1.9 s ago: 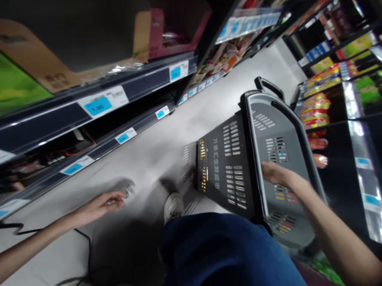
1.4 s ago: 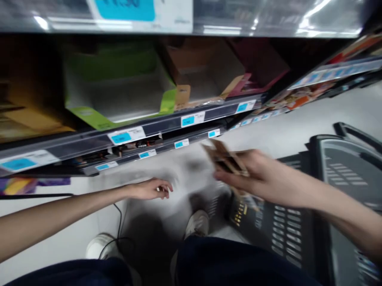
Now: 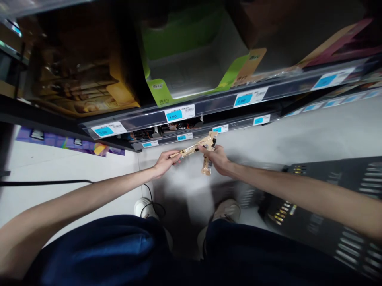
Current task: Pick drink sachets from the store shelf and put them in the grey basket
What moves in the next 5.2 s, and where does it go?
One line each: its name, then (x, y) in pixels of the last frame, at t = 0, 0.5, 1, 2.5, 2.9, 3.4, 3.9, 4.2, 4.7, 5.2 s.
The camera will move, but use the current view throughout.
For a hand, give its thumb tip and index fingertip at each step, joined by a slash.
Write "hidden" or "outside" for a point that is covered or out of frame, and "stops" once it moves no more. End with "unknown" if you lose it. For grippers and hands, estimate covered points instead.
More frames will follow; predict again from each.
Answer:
beige drink sachet: (192, 149) (190, 147) (191, 149) (191, 149) (189, 150) (191, 149) (189, 150) (192, 154) (195, 161) (195, 162)
beige drink sachet: (208, 156) (215, 149) (217, 151) (217, 152) (215, 154) (217, 151) (218, 149) (217, 147) (209, 149) (211, 150)
left hand: (183, 155)/(184, 153) (174, 145)/(174, 143) (173, 144)/(175, 145) (174, 144)/(177, 144) (174, 143)/(176, 145) (177, 149)/(175, 145) (179, 153)/(174, 149) (184, 162)/(184, 154) (193, 177)/(193, 173) (193, 177)/(192, 172)
right hand: (199, 147)/(204, 150) (202, 147)/(207, 145) (202, 150)/(207, 148) (207, 141)/(211, 148) (202, 145)/(203, 152) (202, 152)/(206, 146) (203, 144)/(211, 147) (204, 139)/(211, 145) (195, 141)/(197, 146) (196, 142)/(197, 146)

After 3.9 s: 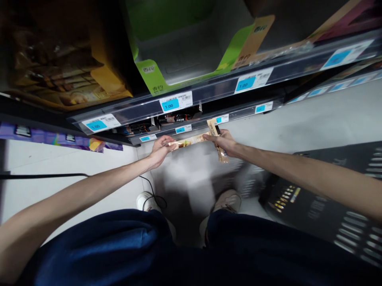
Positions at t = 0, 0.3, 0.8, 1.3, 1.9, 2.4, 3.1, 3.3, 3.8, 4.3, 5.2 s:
beige drink sachet: (188, 142) (191, 146) (194, 153) (194, 154) (191, 155) (177, 154) (178, 150) (177, 149) (178, 149) (179, 149) (180, 162)
beige drink sachet: (218, 140) (217, 138) (209, 140) (210, 140) (210, 140) (208, 141) (198, 142) (195, 143) (194, 144) (193, 145) (187, 147)
left hand: (177, 146)/(172, 142) (183, 155)/(183, 147) (192, 169)/(192, 165) (193, 169)/(192, 165) (190, 170)/(190, 164) (180, 168)/(184, 163) (192, 162)/(190, 157) (191, 161)/(188, 158) (193, 163)/(188, 160) (191, 159)/(187, 158) (198, 159)/(190, 154)
right hand: (202, 136)/(211, 138) (203, 130)/(211, 135) (193, 132)/(196, 138) (195, 133)/(196, 138) (196, 130)/(198, 136) (204, 122)/(197, 136) (194, 139)/(197, 134) (195, 143)/(194, 135) (194, 145)/(192, 140) (193, 139)/(192, 140) (180, 153)/(182, 153)

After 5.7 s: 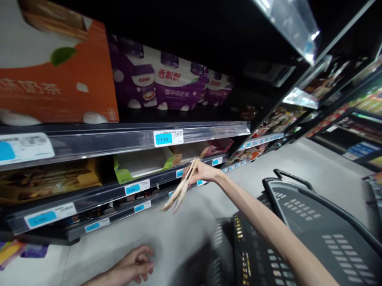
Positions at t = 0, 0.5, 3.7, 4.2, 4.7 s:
right hand: (189, 185)/(183, 179) (202, 146)/(209, 141) unknown

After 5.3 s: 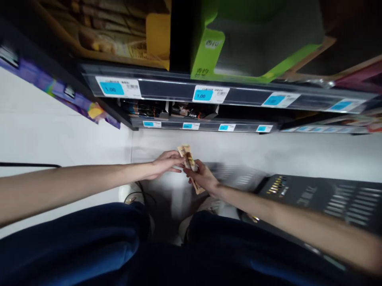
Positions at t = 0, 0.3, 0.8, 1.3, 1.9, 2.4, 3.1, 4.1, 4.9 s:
beige drink sachet: (187, 164) (184, 152) (183, 159) (182, 157) (178, 164) (186, 163) (189, 161) (193, 158) (197, 157)
beige drink sachet: (194, 171) (193, 163) (205, 162) (196, 164) (206, 149) (202, 156) (200, 163) (201, 163) (206, 161)
left hand: (187, 158)/(186, 160) (192, 155)/(191, 154) (191, 152)/(187, 152) (192, 149)/(188, 148) (188, 160)/(186, 159) (195, 160)/(194, 160) (198, 157)/(196, 156) (201, 152)/(195, 152) (199, 171)/(195, 165)
right hand: (184, 169)/(189, 167) (183, 160)/(187, 159) (201, 159)/(200, 163) (196, 172)/(191, 162) (205, 150)/(207, 147) (205, 149)/(203, 150) (196, 170)/(197, 166) (194, 166)/(191, 159) (197, 163)/(199, 161)

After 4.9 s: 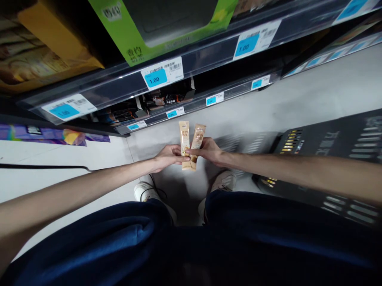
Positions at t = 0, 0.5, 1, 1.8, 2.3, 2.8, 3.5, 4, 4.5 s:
left hand: (191, 159)/(188, 154) (190, 165)/(189, 159) (190, 156)/(184, 158) (187, 150)/(189, 151) (188, 156)/(189, 151) stops

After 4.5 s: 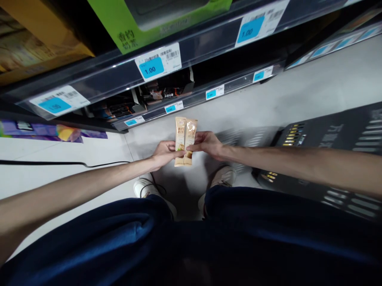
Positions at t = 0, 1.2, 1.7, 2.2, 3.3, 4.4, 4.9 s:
beige drink sachet: (180, 141) (182, 144) (183, 144) (182, 144) (183, 148) (190, 136) (188, 139)
beige drink sachet: (190, 142) (192, 146) (193, 145) (197, 146) (201, 141) (207, 140) (203, 145)
left hand: (188, 154)/(186, 148) (189, 156)/(188, 150) (189, 156)/(190, 151) (189, 155)/(188, 151) (189, 158)/(192, 155) (183, 149)/(183, 142) (184, 151)/(182, 143)
right hand: (187, 150)/(188, 143) (189, 151)/(185, 143) (188, 149)/(185, 145) (188, 147)/(188, 144) (185, 144)/(192, 142) (192, 135)/(201, 136) (187, 142)/(195, 141)

